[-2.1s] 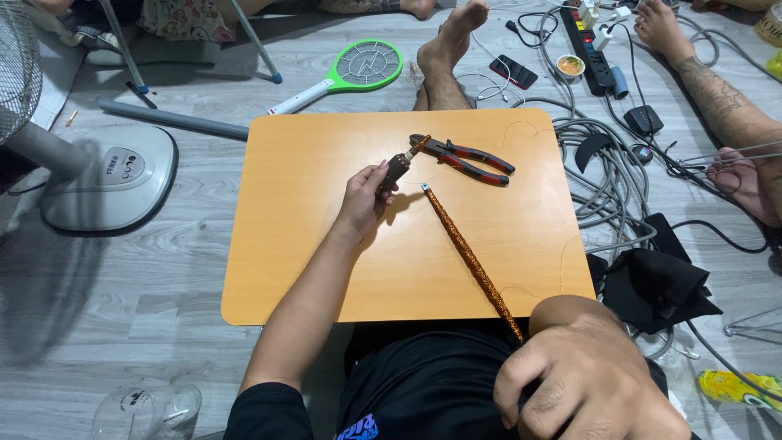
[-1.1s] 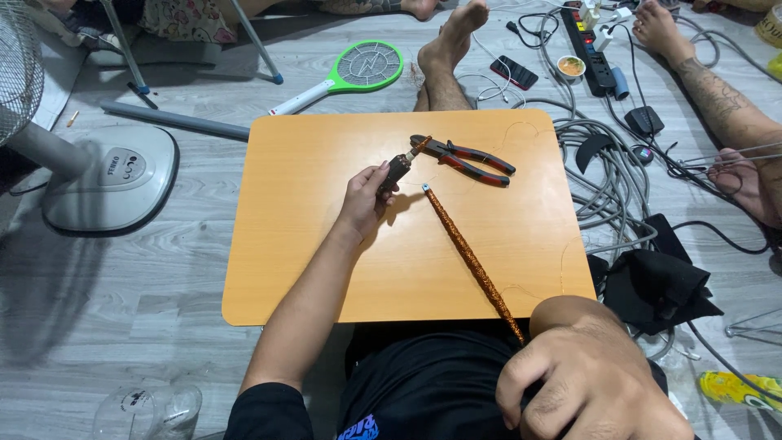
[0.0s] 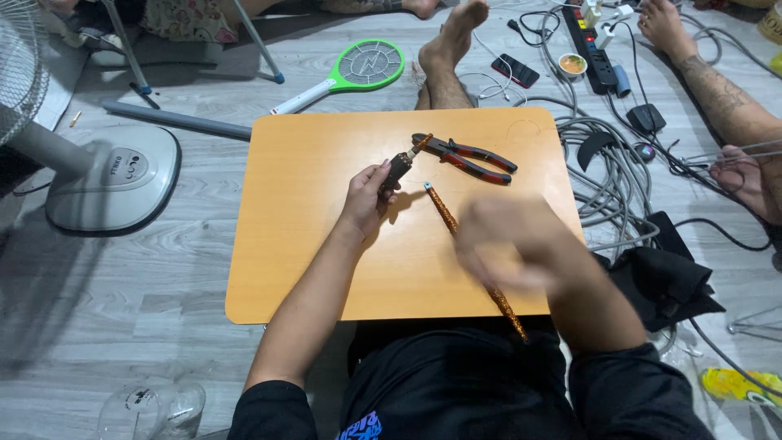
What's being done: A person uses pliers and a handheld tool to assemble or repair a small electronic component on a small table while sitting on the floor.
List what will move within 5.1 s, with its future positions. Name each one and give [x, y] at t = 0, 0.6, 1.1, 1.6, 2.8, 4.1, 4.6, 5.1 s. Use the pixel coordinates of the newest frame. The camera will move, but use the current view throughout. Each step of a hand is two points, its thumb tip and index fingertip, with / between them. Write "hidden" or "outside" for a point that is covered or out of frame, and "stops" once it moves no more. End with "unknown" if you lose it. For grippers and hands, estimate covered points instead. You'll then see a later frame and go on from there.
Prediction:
black handheld tool with copper-wound tip: [400, 166] [396, 166] [394, 162] [389, 158] [390, 159] [378, 148] [388, 157] [411, 191]
left hand: [386, 160]/[392, 172] [384, 159]/[389, 172] [381, 158]/[386, 171] [374, 155]/[381, 171] [373, 157]/[379, 168] [367, 156]/[370, 153] [369, 155]/[382, 165] [399, 175]/[405, 182]
right hand: [475, 265]/[468, 264] [421, 190]/[421, 170] [427, 192]/[438, 203] [425, 195]/[445, 210] [426, 190]/[448, 211] [428, 186]/[438, 201] [425, 188]/[434, 203] [428, 195]/[433, 204]

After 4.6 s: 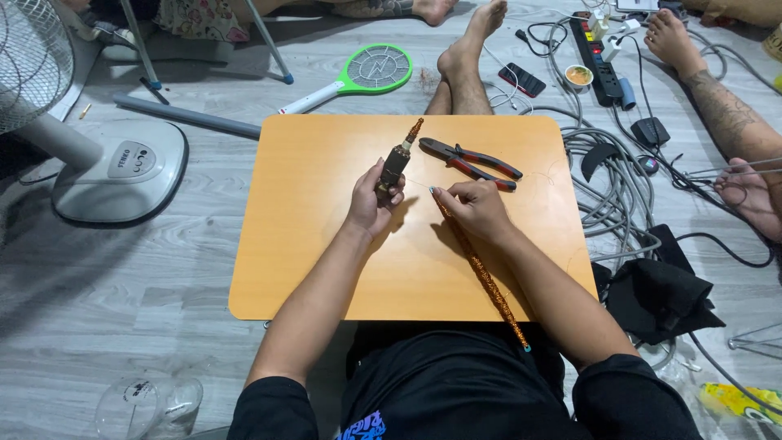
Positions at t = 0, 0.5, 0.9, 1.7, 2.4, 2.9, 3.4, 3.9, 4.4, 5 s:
black handheld tool with copper-wound tip: [397, 160] [418, 195] [440, 227] [421, 184] [403, 171] [402, 169] [403, 161] [406, 165] [421, 179] [404, 170]
left hand: [378, 158]/[391, 168] [407, 179]/[413, 185] [430, 217]/[433, 205] [414, 182]/[410, 180] [387, 165]/[391, 178] [386, 162]/[391, 177] [393, 166]/[389, 167] [396, 167]/[394, 163] [413, 178]/[409, 171] [391, 164]/[397, 163]
right hand: [433, 192]/[441, 207] [436, 200]/[440, 208] [440, 196]/[448, 199] [432, 206]/[430, 198] [435, 207]/[423, 196] [437, 209]/[425, 196] [441, 206]/[430, 195] [442, 202]/[432, 195] [464, 183]/[457, 176] [507, 149]/[500, 148]

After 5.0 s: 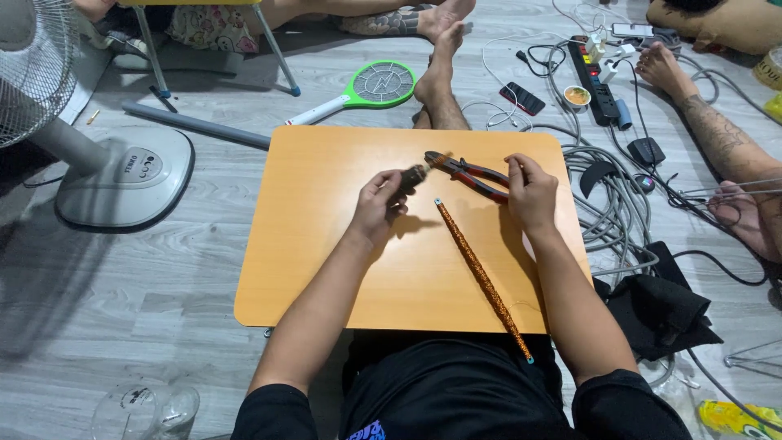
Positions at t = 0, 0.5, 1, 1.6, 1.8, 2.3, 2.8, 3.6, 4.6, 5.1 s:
black handheld tool with copper-wound tip: [411, 178] [380, 161] [384, 163] [385, 166] [386, 165] [388, 169] [388, 168] [389, 165] [394, 165] [395, 166]
left hand: [398, 173]/[404, 172] [367, 163]/[369, 165] [368, 161]/[372, 164] [370, 162]/[374, 166] [372, 162]/[375, 167] [372, 164]/[376, 167] [372, 164]/[376, 166] [372, 163]/[376, 166] [386, 176]/[382, 163] [386, 177]/[381, 164]
right hand: [512, 161]/[505, 159] [487, 180]/[485, 162] [580, 374]/[528, 339] outside outside outside outside outside outside outside

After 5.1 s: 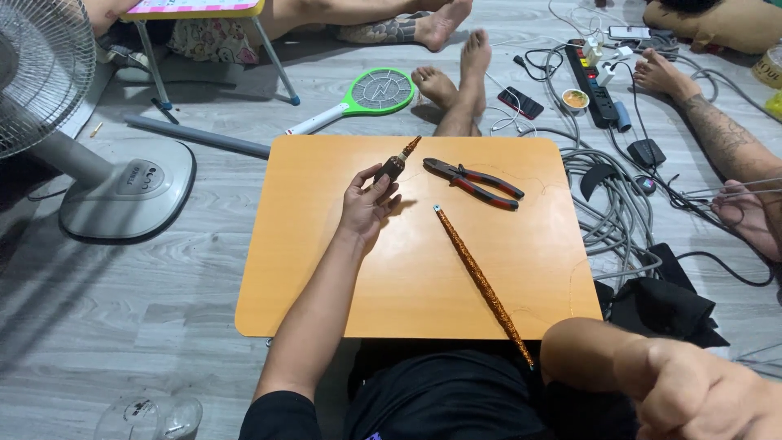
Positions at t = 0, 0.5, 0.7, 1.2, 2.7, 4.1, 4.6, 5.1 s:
black handheld tool with copper-wound tip: [392, 169] [393, 170] [394, 170] [393, 170] [398, 174] [414, 189] [367, 156] [393, 169]
left hand: [383, 180]/[378, 167] [384, 179]/[380, 167] [385, 179]/[381, 167] [383, 179]/[380, 168] [383, 175]/[387, 171] [404, 183]/[408, 179] [355, 159]/[359, 167] [388, 172]/[394, 166]
right hand: [676, 437]/outside [704, 434]/outside [679, 414]/outside [694, 405]/outside [575, 277]/[528, 274] [506, 154]/[505, 161] [492, 161]/[493, 169] [480, 175]/[477, 173]

